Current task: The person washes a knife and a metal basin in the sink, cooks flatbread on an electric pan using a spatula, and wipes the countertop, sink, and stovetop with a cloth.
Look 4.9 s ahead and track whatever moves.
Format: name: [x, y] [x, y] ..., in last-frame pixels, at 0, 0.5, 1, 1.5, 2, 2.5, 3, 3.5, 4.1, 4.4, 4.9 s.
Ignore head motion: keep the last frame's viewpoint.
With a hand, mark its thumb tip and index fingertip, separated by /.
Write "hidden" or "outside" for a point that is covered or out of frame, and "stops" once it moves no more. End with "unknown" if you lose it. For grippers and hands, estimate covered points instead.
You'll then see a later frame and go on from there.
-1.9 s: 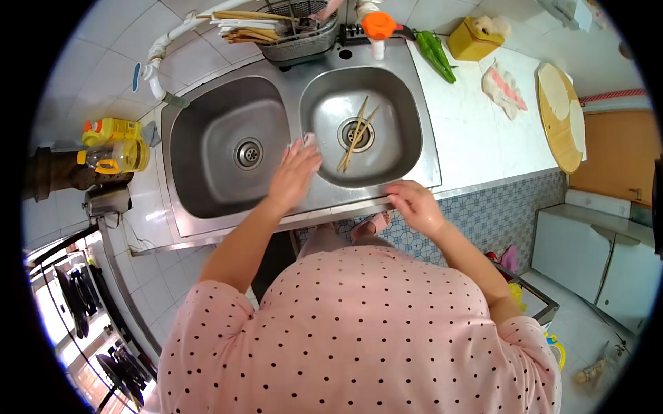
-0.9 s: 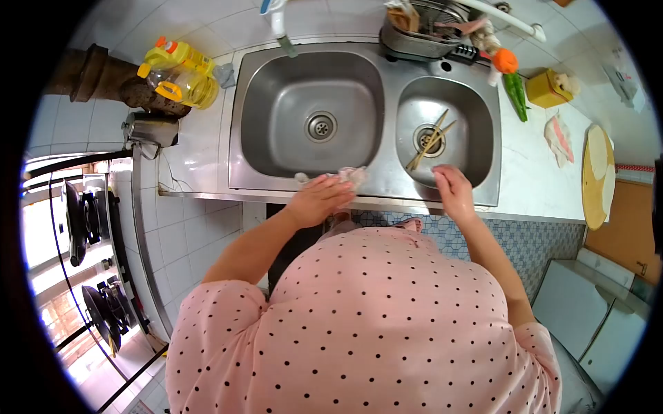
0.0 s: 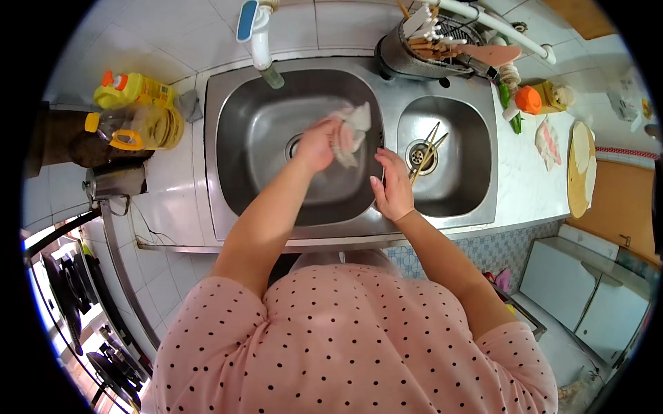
white and pink dishcloth: [350, 132] [272, 112] [288, 97] [281, 109] [284, 102] [290, 101] [281, 92] [285, 107] [285, 138] [286, 153] [287, 177]
blue and white faucet handle: [247, 21] [247, 20] [253, 19] [279, 18] [279, 18] [279, 18] [263, 18] [252, 18] stops
left hand: [338, 117]/[351, 113] [265, 106]/[275, 104] [261, 83]/[274, 74] [274, 75]/[274, 75] [268, 86]/[290, 84] [281, 90]/[293, 86] [264, 80]/[282, 75] [276, 82]/[284, 87] [284, 102]/[297, 107] [287, 122]/[297, 124] [295, 178]/[293, 167]
right hand: [373, 179]/[380, 157] [230, 49]/[233, 18] [245, 34]/[235, 17] [283, 95]/[273, 96] [271, 113]/[272, 84] [283, 79]/[276, 86] [284, 19]/[281, 4] [278, 73]/[298, 30] [294, 109]/[292, 103] [284, 141]/[279, 113] [332, 183]/[327, 167]

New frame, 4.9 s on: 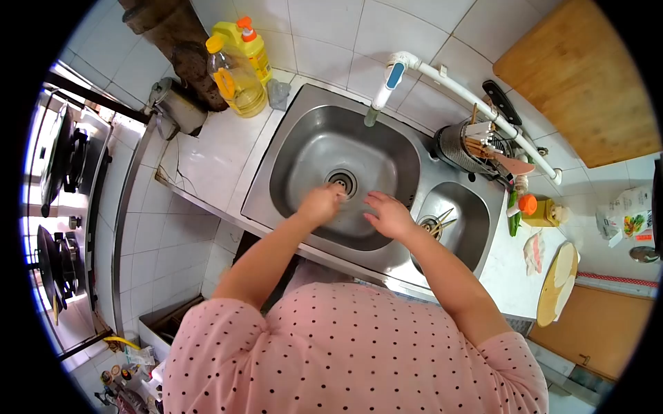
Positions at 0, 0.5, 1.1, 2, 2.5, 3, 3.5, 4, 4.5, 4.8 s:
white and pink dishcloth: [338, 193] [342, 221] [252, 254] [153, 331] [94, 153] [77, 212] [87, 144] [85, 262] [115, 208] [103, 275]
left hand: [343, 196]/[345, 187] [337, 229]/[336, 200] [246, 265]/[232, 238] [192, 346]/[178, 330] [122, 290]/[114, 284] [84, 251]/[82, 246] [77, 285]/[76, 282] [92, 306]/[93, 303] [96, 290]/[97, 286] [99, 317]/[98, 315]
right hand: [366, 213]/[367, 201] [341, 209]/[332, 199] [259, 246]/[252, 236] [154, 330]/[149, 338] [86, 169]/[84, 154] [84, 234]/[77, 219] [95, 158]/[89, 143] [95, 265]/[88, 269] [120, 226]/[120, 222] [107, 278]/[105, 278]

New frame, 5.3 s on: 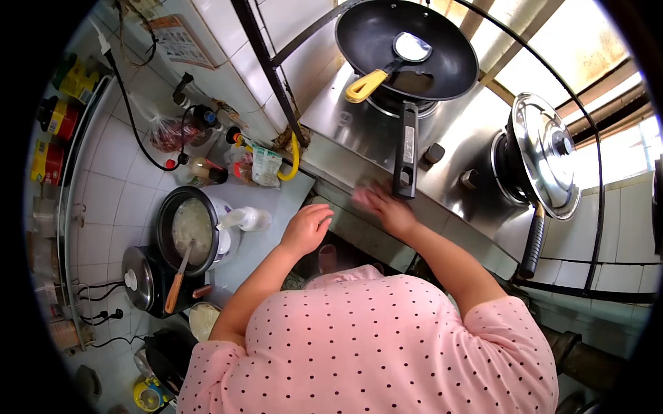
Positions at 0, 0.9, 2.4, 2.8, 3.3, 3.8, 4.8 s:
white and pink dishcloth: [370, 194] [346, 114] [316, 94] [327, 115] [353, 120] [324, 109] [321, 146]
left hand: [328, 220]/[329, 213] [371, 132]/[368, 112] [343, 88]/[343, 82] [344, 117]/[347, 112] [379, 134]/[378, 120] [339, 118]/[333, 103] [339, 149]/[337, 139]
right hand: [377, 211]/[368, 194] [381, 175]/[392, 141] [379, 182]/[392, 152] [377, 183]/[390, 147] [393, 175]/[406, 147] [390, 178]/[397, 150] [390, 176]/[400, 148]

